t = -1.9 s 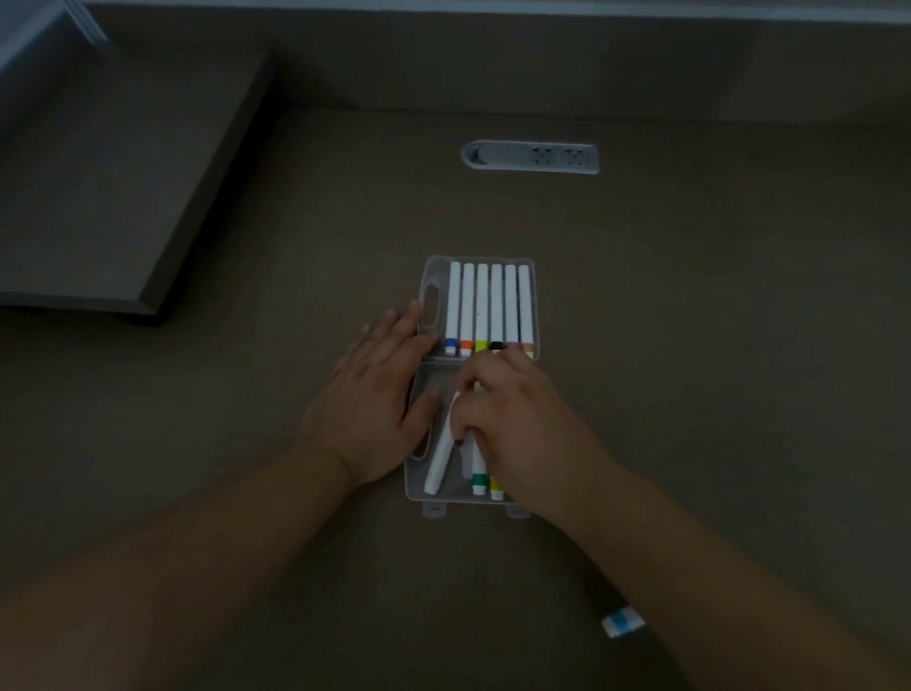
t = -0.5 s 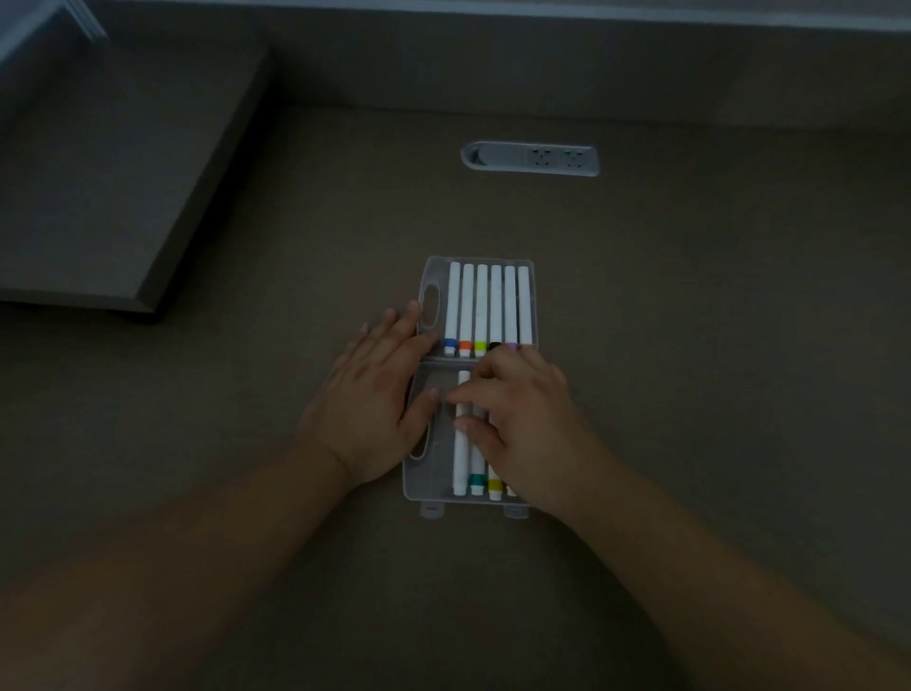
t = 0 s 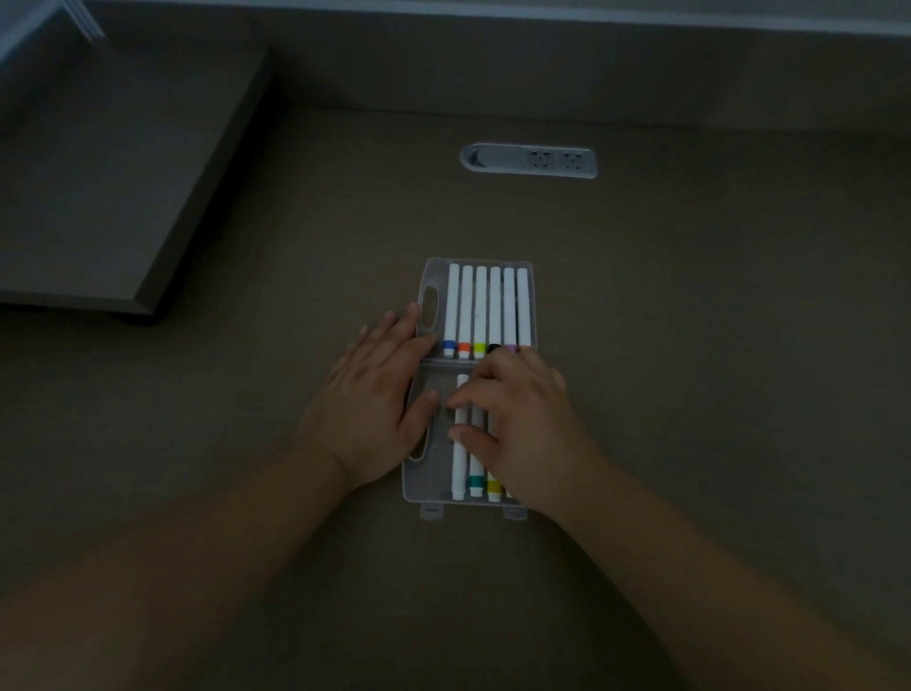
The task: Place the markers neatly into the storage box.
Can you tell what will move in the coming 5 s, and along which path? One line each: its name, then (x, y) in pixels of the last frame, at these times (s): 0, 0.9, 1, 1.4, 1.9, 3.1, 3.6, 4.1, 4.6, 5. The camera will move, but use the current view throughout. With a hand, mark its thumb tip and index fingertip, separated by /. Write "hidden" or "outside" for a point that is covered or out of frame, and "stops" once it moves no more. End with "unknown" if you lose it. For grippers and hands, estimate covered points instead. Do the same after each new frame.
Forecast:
white marker with light blue band: (585, 657) (585, 657) (585, 657) (585, 657) (585, 657) (585, 657) (585, 657) (565, 690) outside outside
left hand: (438, 388)/(432, 329) (450, 395)/(429, 302) (456, 398)/(434, 300) (519, 488)/(498, 373) outside/(755, 650) outside outside outside/(564, 685) outside/(559, 684) outside
right hand: (447, 429)/(446, 400) (502, 402)/(510, 346) (514, 408)/(523, 347) (583, 477)/(616, 407) outside/(875, 687) outside outside outside/(564, 675) outside outside

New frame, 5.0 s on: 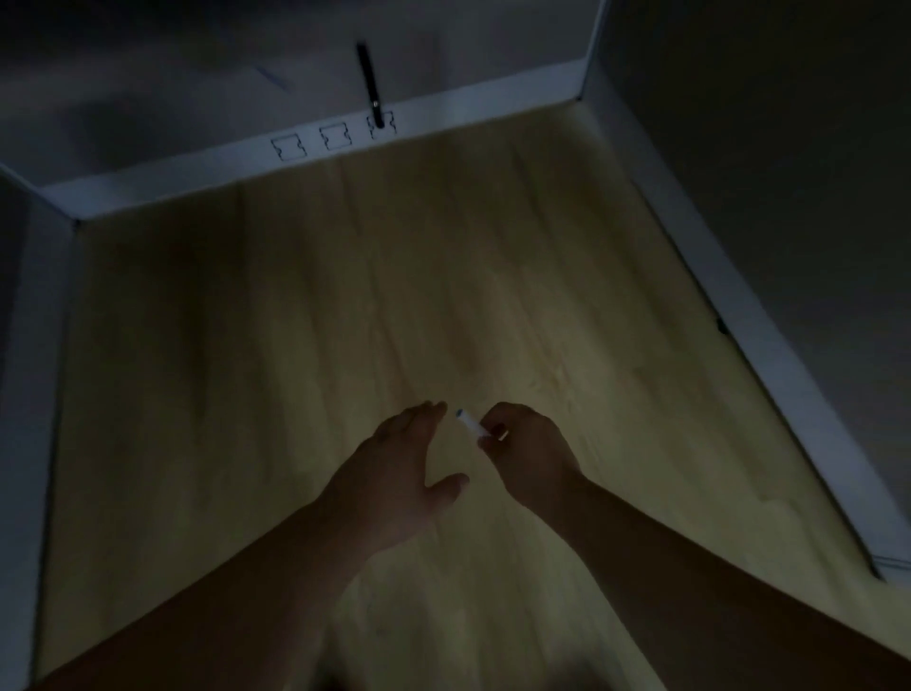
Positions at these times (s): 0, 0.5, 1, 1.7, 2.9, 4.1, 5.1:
white marker with light blue band: (480, 430) (485, 358) (382, 174) outside outside outside outside
left hand: (466, 472)/(442, 392) (480, 354)/(487, 363) unknown
right hand: (482, 435)/(483, 435) (477, 326)/(489, 331) outside unknown

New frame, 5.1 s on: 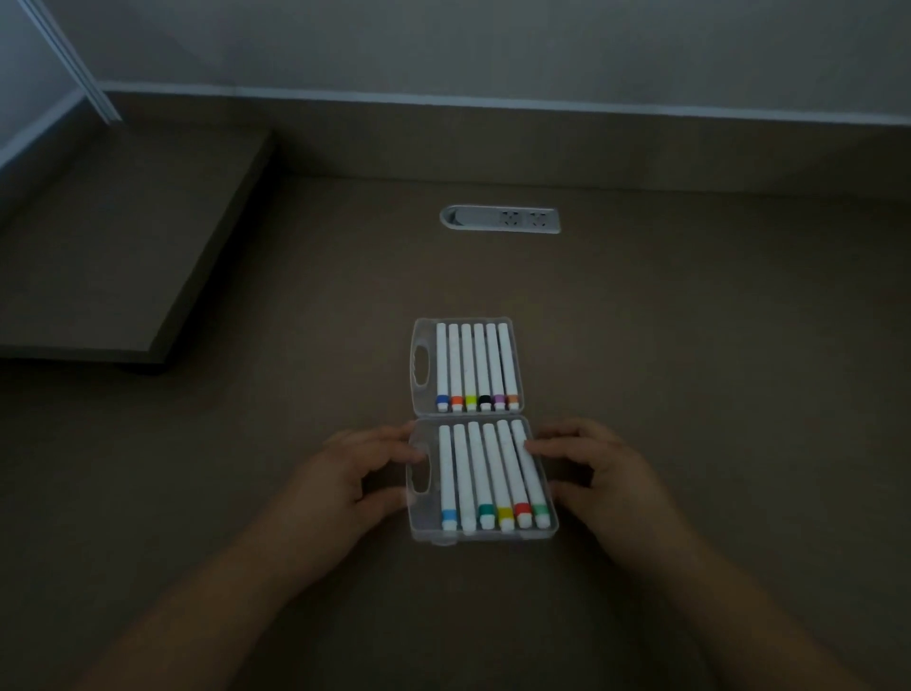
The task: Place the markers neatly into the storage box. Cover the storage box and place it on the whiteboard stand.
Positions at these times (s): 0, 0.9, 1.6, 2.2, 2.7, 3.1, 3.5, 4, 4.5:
white marker with light blue band: (447, 477) (445, 427) (446, 435) (454, 421) (454, 439) (453, 438) hidden hidden hidden
all-white marker: (464, 477) (462, 429) (460, 437) (470, 422) hidden hidden hidden hidden hidden
left hand: (411, 496)/(433, 459) (419, 430)/(420, 419) (421, 427)/(426, 421) (428, 418)/(428, 404) (452, 384)/(463, 401) (448, 380)/(467, 396) (447, 376)/(463, 393) (449, 380)/(461, 400) (451, 377)/(465, 392)
right hand: (545, 485)/(519, 443) (536, 440)/(528, 426) (528, 435)/(520, 425) (534, 438)/(536, 399) (539, 457)/(536, 418) (536, 456)/(535, 414) (532, 383)/(513, 392) (526, 383)/(515, 400) (456, 430)/(468, 392)

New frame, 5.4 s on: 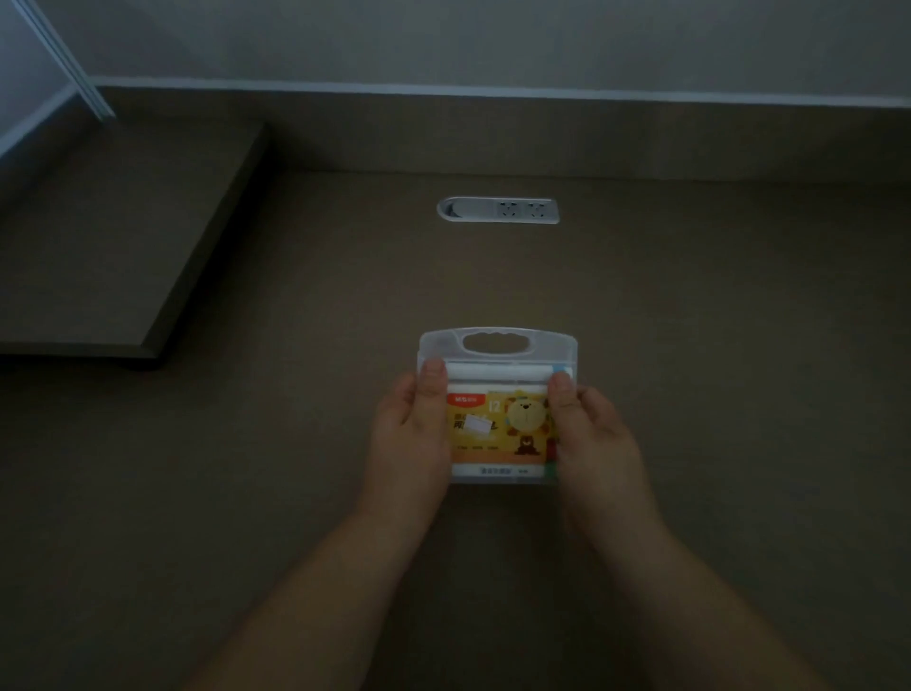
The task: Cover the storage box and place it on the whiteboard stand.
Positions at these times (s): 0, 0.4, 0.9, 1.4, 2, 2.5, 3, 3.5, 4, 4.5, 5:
clear plastic marker storage box: (497, 406) (509, 381) hidden hidden hidden hidden hidden hidden hidden hidden hidden
white marker with light blue band: (498, 372) (511, 345) hidden hidden hidden hidden hidden hidden hidden hidden hidden
left hand: (432, 355)/(461, 370) (442, 330)/(477, 349) unknown
right hand: (556, 373)/(533, 387) (577, 347)/(553, 369) unknown

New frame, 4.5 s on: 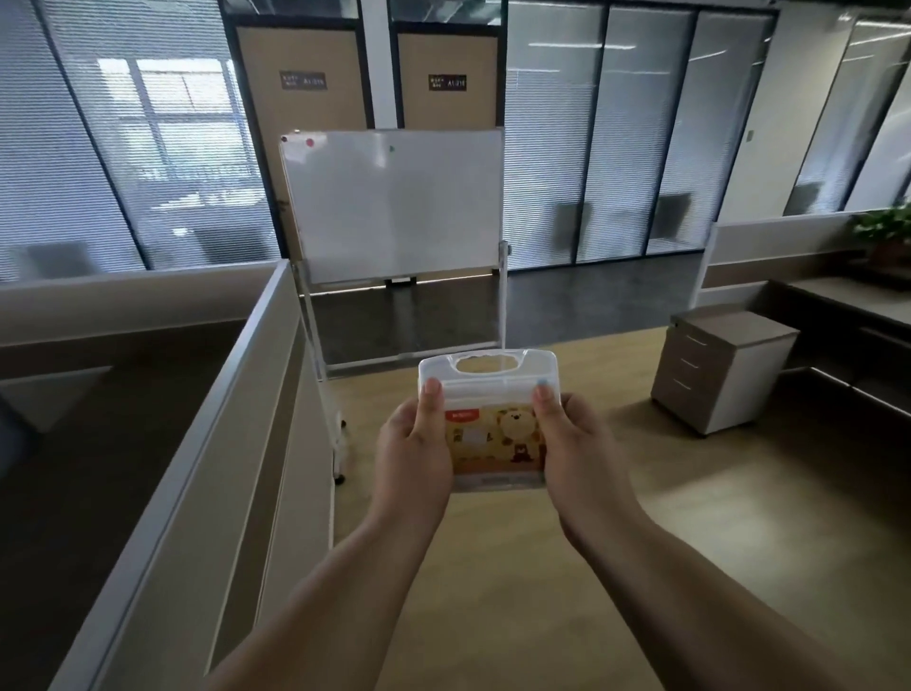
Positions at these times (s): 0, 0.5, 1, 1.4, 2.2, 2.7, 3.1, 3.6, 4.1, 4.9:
clear plastic marker storage box: (490, 420) (428, 319) (421, 266) (396, 257) (342, 246) (339, 250) (334, 257) (335, 264) (339, 266) (342, 268)
left hand: (432, 378)/(471, 392) (394, 292)/(419, 308) (396, 249)/(413, 260) (375, 243)/(391, 250) (324, 233)/(335, 246) (326, 243)/(329, 250) (324, 258)/(322, 258) (325, 265)/(323, 262) (329, 265)/(328, 263) (339, 260)/(329, 235)
right hand: (545, 383)/(523, 405) (458, 297)/(448, 314) (440, 249)/(433, 263) (411, 244)/(406, 257) (354, 235)/(351, 244) (348, 241)/(348, 249) (343, 254)/(346, 256) (344, 263)/(348, 267) stops

